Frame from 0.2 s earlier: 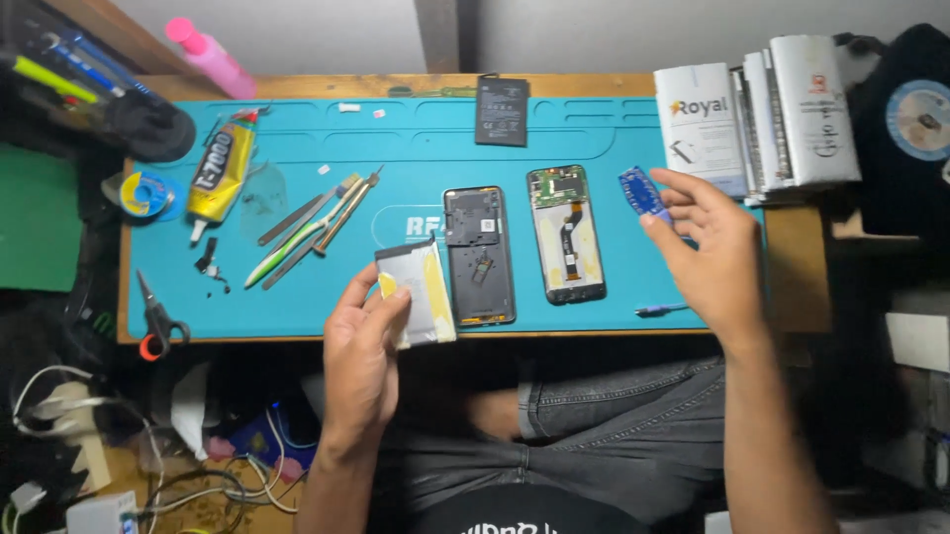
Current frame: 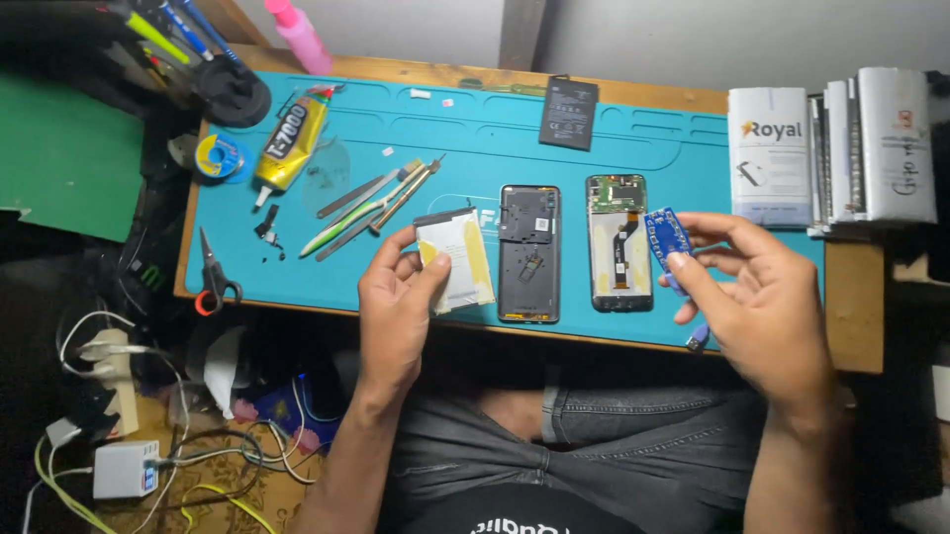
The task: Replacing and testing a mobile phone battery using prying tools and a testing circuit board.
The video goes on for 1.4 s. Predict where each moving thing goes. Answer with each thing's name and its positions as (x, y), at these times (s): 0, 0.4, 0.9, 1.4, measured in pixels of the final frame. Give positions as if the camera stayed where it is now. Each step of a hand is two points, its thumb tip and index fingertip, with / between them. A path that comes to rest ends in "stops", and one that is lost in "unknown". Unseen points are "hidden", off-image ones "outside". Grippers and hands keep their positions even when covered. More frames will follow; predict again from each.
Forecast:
silver phone battery with yellow adhesive: (456, 261) (446, 238) (379, 243) (379, 243)
blue testing circuit board: (668, 240) (797, 331) (589, 195) (453, 267)
short blue USB cable: (701, 334) (679, 363) (523, 313) (300, 372)
left hand: (440, 264)/(428, 228) (443, 238)/(419, 206) (500, 396)/(520, 322) (291, 396)/(289, 388)
right hand: (677, 270)/(679, 220) (801, 343)/(795, 265) (604, 193)/(592, 179) (466, 266)/(460, 246)

